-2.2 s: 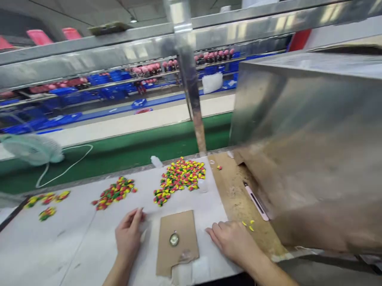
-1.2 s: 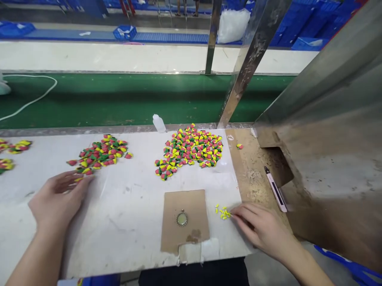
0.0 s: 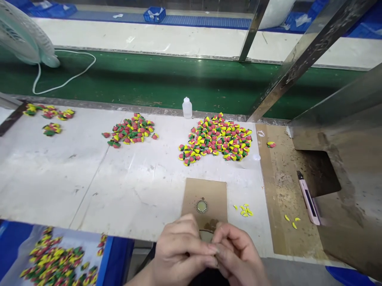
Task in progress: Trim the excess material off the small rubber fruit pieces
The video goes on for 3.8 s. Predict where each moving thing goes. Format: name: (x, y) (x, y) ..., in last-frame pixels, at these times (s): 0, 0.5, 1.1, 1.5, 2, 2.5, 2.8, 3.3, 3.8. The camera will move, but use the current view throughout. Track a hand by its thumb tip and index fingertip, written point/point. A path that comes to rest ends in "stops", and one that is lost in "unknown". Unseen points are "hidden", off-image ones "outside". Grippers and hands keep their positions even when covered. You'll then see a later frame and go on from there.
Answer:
red, yellow and green rubber fruit piece: (173, 233) (181, 254) (169, 226) (153, 212) (152, 220) (172, 265) (177, 265) (180, 265) (182, 267)
tiny yellow rubber banana: (222, 222) (209, 252) (204, 233) (200, 222) (197, 211) (183, 262) (186, 261) (189, 264) (192, 267)
left hand: (216, 265)/(220, 255) (209, 266)/(207, 248) (177, 226)/(177, 220) (151, 209)/(155, 206) (156, 225)/(155, 214) outside/(171, 252) outside/(177, 250) (185, 283)/(181, 253) (183, 282)/(180, 251)
right hand: (217, 243)/(211, 250) (211, 242)/(205, 255) (217, 204)/(205, 211) (218, 210)/(202, 217) (210, 209)/(202, 218) (191, 256)/(191, 266) (193, 258)/(193, 266) (197, 261)/(200, 266) (202, 263)/(198, 266)

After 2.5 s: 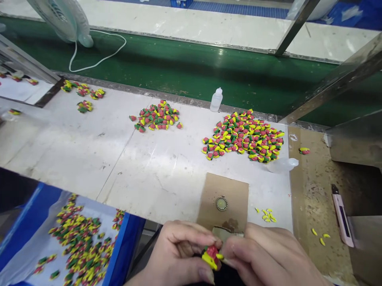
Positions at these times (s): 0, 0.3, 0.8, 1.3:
red, yellow and green rubber fruit piece: (210, 257) (215, 258) (218, 259) (221, 262)
tiny yellow rubber banana: (220, 257) (221, 256) (224, 259) (228, 263)
left hand: (215, 281)/(209, 244) (219, 281)/(214, 243) (224, 278)/(219, 247) (224, 277)/(218, 245)
right hand: (232, 253)/(225, 261) (234, 255)/(226, 262) (238, 259)/(232, 263) (244, 263)/(231, 263)

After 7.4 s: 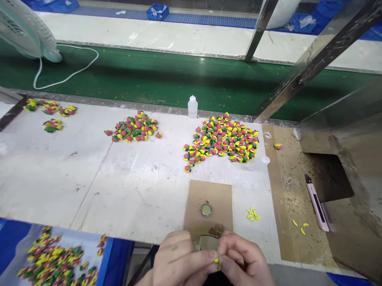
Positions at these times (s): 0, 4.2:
tiny yellow rubber banana: (217, 260) (210, 273)
left hand: (209, 262)/(217, 253) outside/(198, 262)
right hand: (219, 243)/(212, 256) (225, 266)/(215, 272)

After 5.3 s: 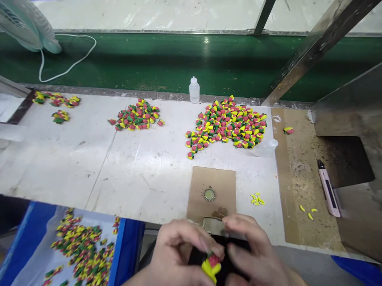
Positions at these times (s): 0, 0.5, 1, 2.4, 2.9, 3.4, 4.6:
red, yellow and green rubber fruit piece: (211, 267) (223, 275) (224, 271) hidden hidden hidden hidden
red, yellow and green rubber fruit piece: (161, 122) (161, 122) (161, 122) (161, 122) (156, 128) hidden (193, 239)
left hand: outside/(204, 246) outside/(250, 272) outside/(239, 250) (141, 132)/(138, 127) (166, 126)/(159, 126) (166, 186)/(174, 187) (225, 272)/(224, 244)
right hand: (233, 271)/(220, 252) (184, 271)/(186, 255) outside/(194, 281) unknown

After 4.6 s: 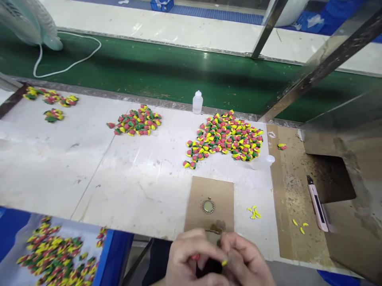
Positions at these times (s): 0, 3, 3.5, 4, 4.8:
red, yellow and green rubber fruit piece: (195, 257) (197, 273) (199, 271) (198, 267) (205, 275)
tiny yellow rubber banana: (224, 262) hidden hidden (204, 271) hidden
left hand: outside/(226, 262) outside/(190, 257) outside/(191, 255) outside/(197, 256) outside/(199, 259)

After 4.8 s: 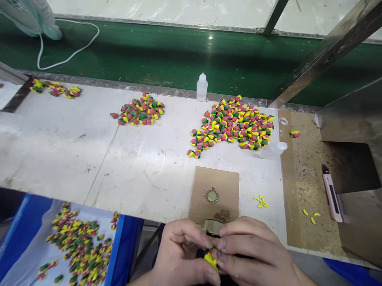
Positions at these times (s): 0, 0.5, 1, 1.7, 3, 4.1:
red, yellow and green rubber fruit piece: (211, 258) (229, 272) (230, 276) (236, 272) hidden hidden
tiny yellow rubber banana: hidden hidden hidden hidden (264, 204) (250, 247)
left hand: outside/(204, 243) outside/(249, 266) outside/(254, 269) outside/(255, 270) (145, 123)/(138, 118) (203, 226)/(204, 216)
right hand: (220, 262)/(213, 260) (226, 283)/(202, 278) (200, 278)/(186, 268) outside (278, 211)/(266, 212) (259, 239)/(250, 243)

